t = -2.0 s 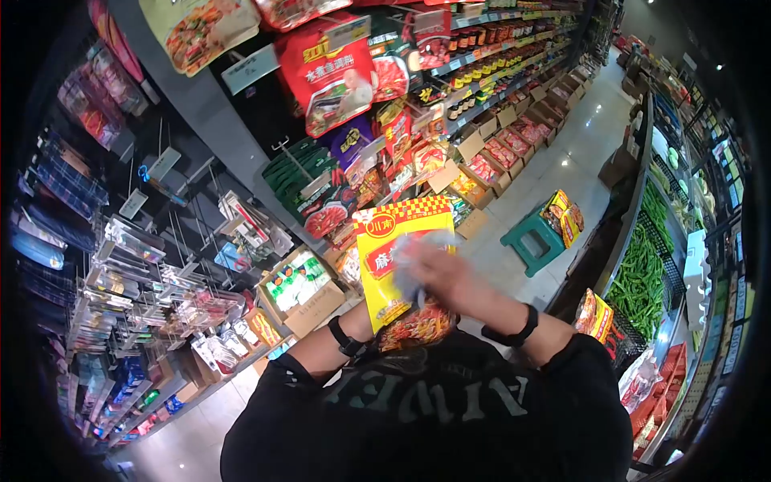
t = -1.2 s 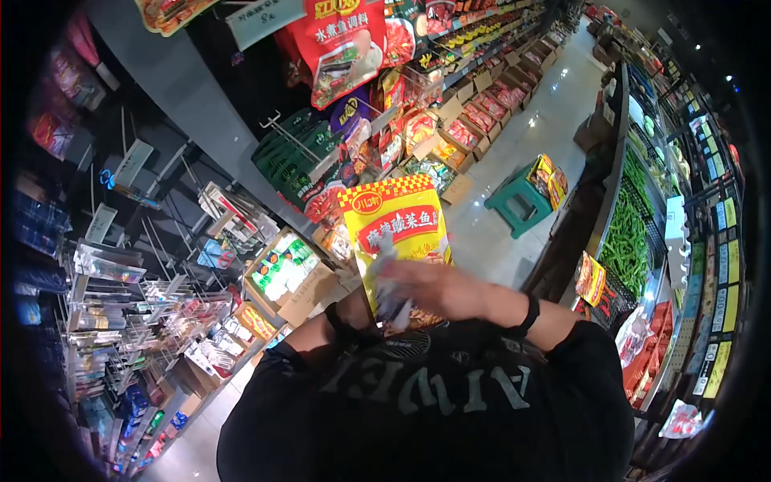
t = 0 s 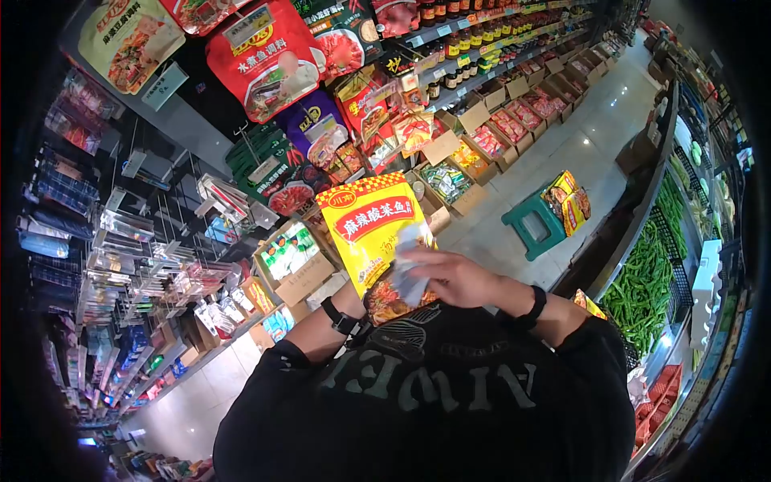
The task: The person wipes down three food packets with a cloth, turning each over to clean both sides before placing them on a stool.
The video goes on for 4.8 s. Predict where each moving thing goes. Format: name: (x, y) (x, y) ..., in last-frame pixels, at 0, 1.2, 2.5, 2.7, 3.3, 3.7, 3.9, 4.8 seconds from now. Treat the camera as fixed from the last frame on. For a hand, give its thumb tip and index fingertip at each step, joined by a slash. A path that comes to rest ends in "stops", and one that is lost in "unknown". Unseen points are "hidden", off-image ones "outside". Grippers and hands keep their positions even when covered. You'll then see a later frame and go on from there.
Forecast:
yellow seasoning packet: (382, 246) (296, 257) (388, 215) (361, 228) (337, 218) (321, 217) (287, 251) (327, 259)
grey wiping cloth: (411, 265) (323, 276) hidden hidden (281, 180) (259, 195) (326, 184) (353, 196)
left hand: (392, 227)/(419, 222) (300, 244)/(325, 237) (323, 200)/(338, 193) (314, 208)/(338, 197) (313, 233)/(325, 208) (307, 251)/(322, 232) (279, 252)/(298, 226) (306, 270)/(327, 243)
right hand: (431, 282)/(408, 273) (355, 298)/(334, 300) (425, 227)/(404, 217) (404, 227)/(381, 227) (302, 236)/(259, 212) (290, 244)/(254, 220) (336, 212)/(314, 180) (373, 210)/(347, 185)

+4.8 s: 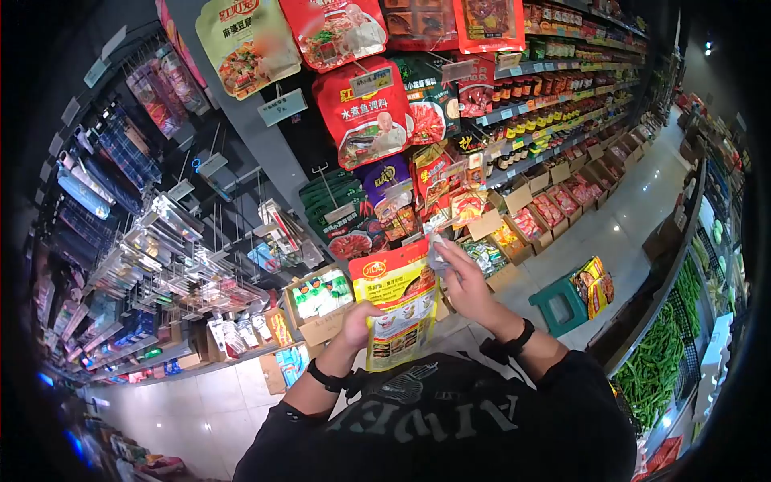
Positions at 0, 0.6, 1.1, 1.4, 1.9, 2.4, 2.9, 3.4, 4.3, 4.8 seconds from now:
yellow seasoning packet: (398, 304) (375, 310) (341, 299) (321, 289) (341, 286) (407, 278) (430, 274) (387, 271) (329, 258) (364, 263)
grey wiping cloth: (437, 254) (377, 261) (355, 246) (337, 245) (396, 275) (454, 279) (437, 250) (398, 251) (366, 240) (406, 253)
left hand: (378, 310)/(399, 291) (360, 317)/(376, 297) (336, 297)/(350, 282) (318, 293)/(334, 280) (316, 280)/(348, 263) (381, 282)/(399, 271) (432, 297)/(433, 277) (388, 284)/(389, 268) (327, 271)/(331, 255) (338, 258)/(374, 254)
right hand: (450, 269)/(436, 245) (390, 292)/(365, 277) (372, 276)/(350, 256) (350, 276)/(326, 252) (404, 273)/(390, 251) (443, 280)/(440, 275) (432, 290)/(420, 262) (407, 281)/(387, 258) (372, 269)/(359, 248) (397, 270)/(398, 248)

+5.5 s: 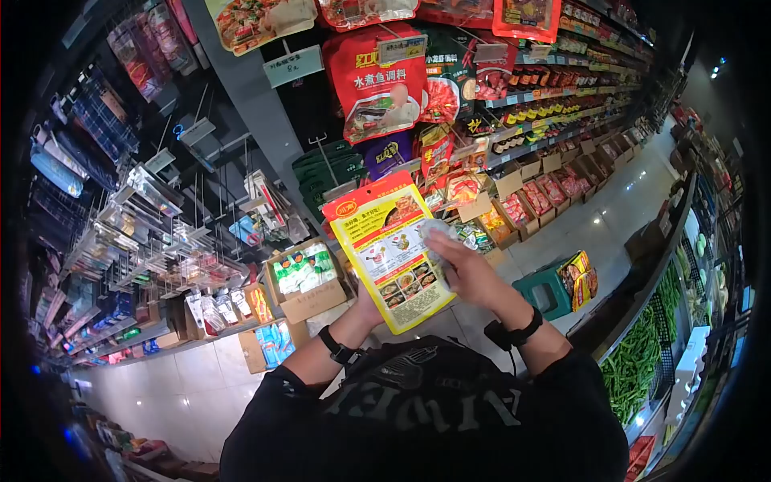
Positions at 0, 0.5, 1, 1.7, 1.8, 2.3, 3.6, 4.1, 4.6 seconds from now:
yellow seasoning packet: (393, 251) (354, 247) (311, 238) (278, 237) (285, 239) (312, 252) (396, 236) (377, 220) (387, 227)
grey wiping cloth: (435, 239) (393, 244) (309, 275) (324, 243) (328, 243) (407, 240) (481, 286) (463, 285) (474, 276)
left hand: (374, 251)/(413, 247) (331, 251)/(370, 239) (289, 245)/(324, 233) (258, 240)/(292, 226) (266, 243)/(299, 229) (294, 246)/(331, 230) (368, 253)/(412, 232) (396, 268)/(384, 240) (416, 271)/(406, 244)
right hand: (446, 270)/(427, 244) (403, 288)/(379, 264) (331, 307)/(301, 293) (341, 275)/(318, 255) (340, 283)/(315, 262) (426, 274)/(406, 254) (467, 277)/(480, 245) (469, 269)/(472, 239) (472, 270)/(489, 238)

